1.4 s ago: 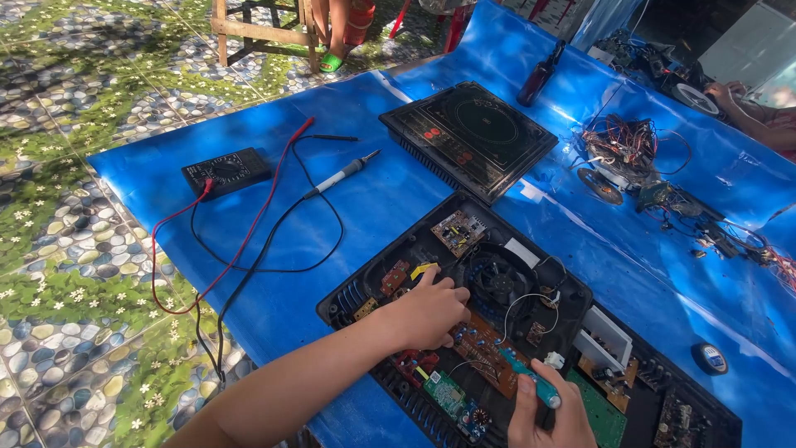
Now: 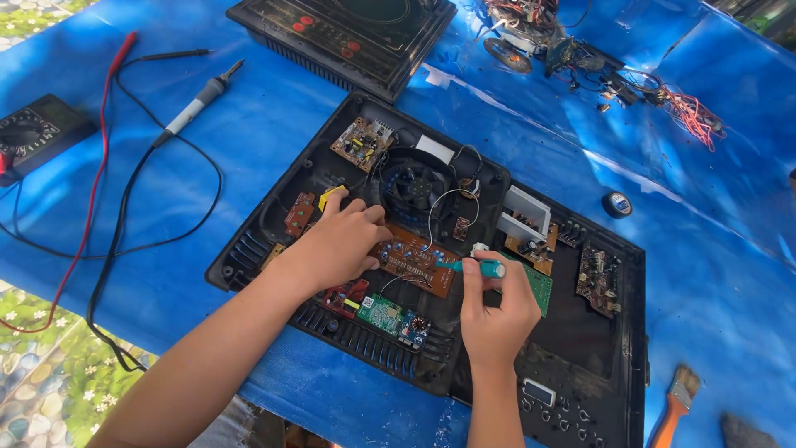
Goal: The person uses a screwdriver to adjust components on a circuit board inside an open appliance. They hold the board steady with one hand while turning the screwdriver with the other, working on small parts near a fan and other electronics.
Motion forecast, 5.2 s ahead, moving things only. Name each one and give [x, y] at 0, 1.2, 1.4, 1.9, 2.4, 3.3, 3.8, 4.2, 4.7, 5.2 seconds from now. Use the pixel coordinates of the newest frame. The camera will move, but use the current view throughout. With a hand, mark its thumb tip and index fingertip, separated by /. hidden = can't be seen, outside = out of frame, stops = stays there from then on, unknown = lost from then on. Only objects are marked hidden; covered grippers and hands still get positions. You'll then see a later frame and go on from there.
teal screwdriver: [471, 268] [464, 273] [458, 270] [471, 279] [447, 293] [439, 291] [434, 286] [428, 287] [433, 282] [434, 281]
left hand: [375, 264]/[381, 242] [376, 265]/[387, 238] [375, 267]/[386, 238] [387, 270]/[383, 239] [415, 318]/[397, 280] [370, 315]/[396, 287] [377, 324]/[397, 286] [376, 332]/[397, 291] [378, 326]/[391, 293] [378, 326]/[389, 295]
right hand: [474, 256]/[478, 255] [462, 268]/[469, 260] [456, 266]/[472, 251] [492, 271]/[522, 257] [440, 292]/[478, 276] [439, 284]/[472, 272] [439, 288]/[467, 262] [434, 279]/[464, 252] [439, 272]/[465, 239] [445, 275]/[468, 240]

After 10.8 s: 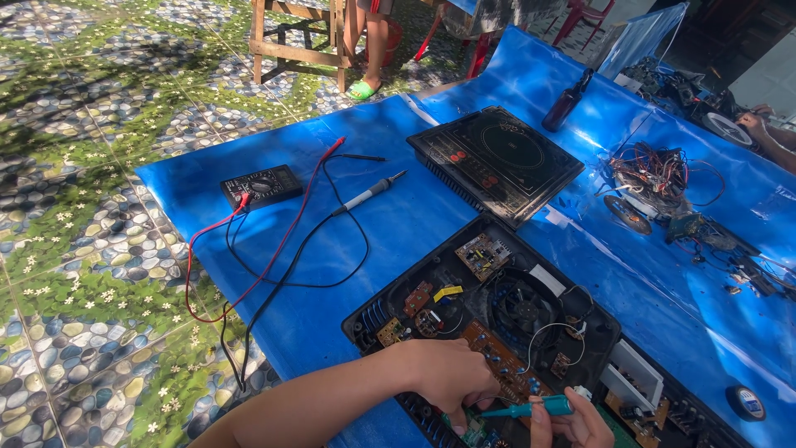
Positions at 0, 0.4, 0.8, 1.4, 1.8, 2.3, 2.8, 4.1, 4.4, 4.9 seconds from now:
right hand: [535, 401]/[570, 384] [536, 404]/[572, 385] [535, 402]/[570, 385] [536, 403]/[571, 386] [536, 405]/[573, 384] [535, 408]/[572, 384] [535, 400]/[567, 385] [535, 416]/[565, 394] [537, 417]/[567, 398] [541, 415]/[572, 402]

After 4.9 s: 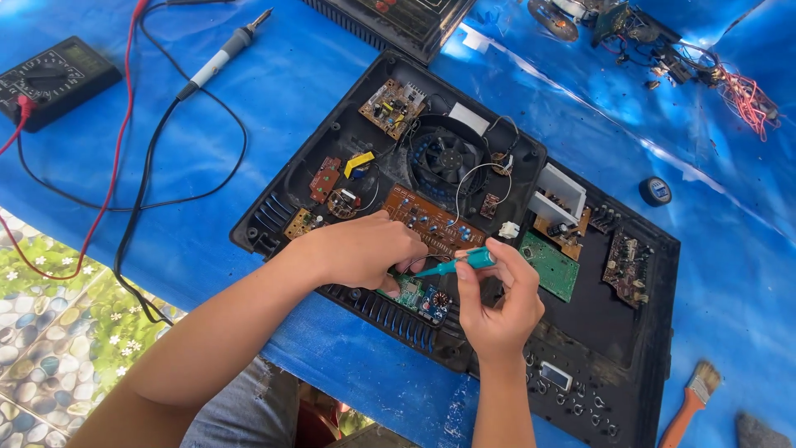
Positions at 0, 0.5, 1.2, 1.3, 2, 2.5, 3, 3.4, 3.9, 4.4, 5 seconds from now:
right hand: [465, 263]/[494, 242] [467, 265]/[495, 246] [457, 267]/[480, 243] [449, 270]/[483, 248] [462, 268]/[486, 245] [464, 268]/[489, 247] stops

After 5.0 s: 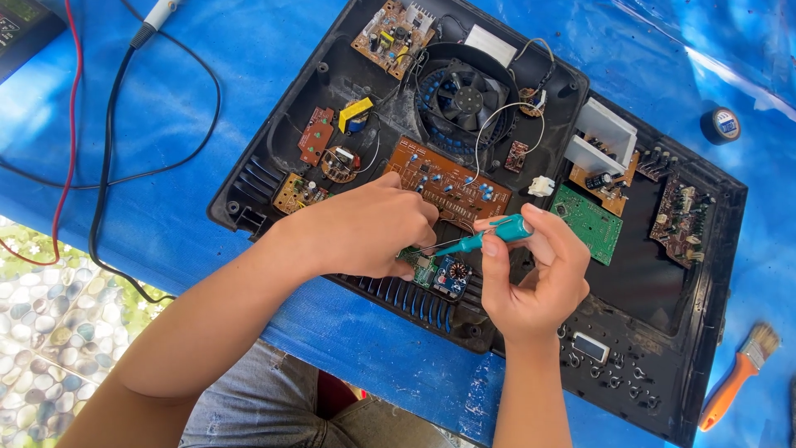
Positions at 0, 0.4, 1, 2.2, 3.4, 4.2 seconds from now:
left hand: [407, 275]/[416, 254] [408, 265]/[417, 253] [408, 265]/[419, 252] [406, 266]/[417, 252] [407, 255]/[416, 249] [405, 261]/[422, 250]
right hand: [493, 236]/[529, 210] [489, 239]/[528, 211] [488, 240]/[526, 215] [490, 244]/[501, 210] [493, 250]/[512, 219] [486, 249]/[505, 218]

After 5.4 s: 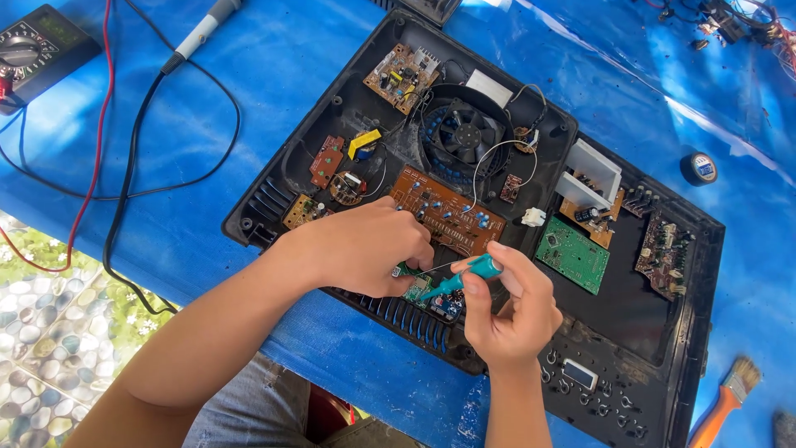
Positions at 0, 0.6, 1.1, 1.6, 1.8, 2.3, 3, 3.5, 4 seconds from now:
teal screwdriver: [461, 279] [465, 276] [471, 275] [472, 273] [470, 271] [466, 267] [475, 261] [480, 246] [485, 242]
left hand: [412, 285]/[397, 278] [408, 284]/[423, 274] [408, 283]/[423, 275] [405, 282]/[424, 274] [405, 282]/[424, 275] [410, 285]/[405, 279] [415, 292]/[405, 276] [413, 294]/[419, 276] [415, 294]/[420, 283]
right hand: [471, 276]/[494, 250] [475, 270]/[500, 247] [482, 270]/[507, 247] [483, 268]/[509, 249] [479, 269]/[505, 249] [482, 266]/[503, 230] [475, 255]/[496, 224] [496, 222]/[477, 229] [492, 231]/[484, 217]

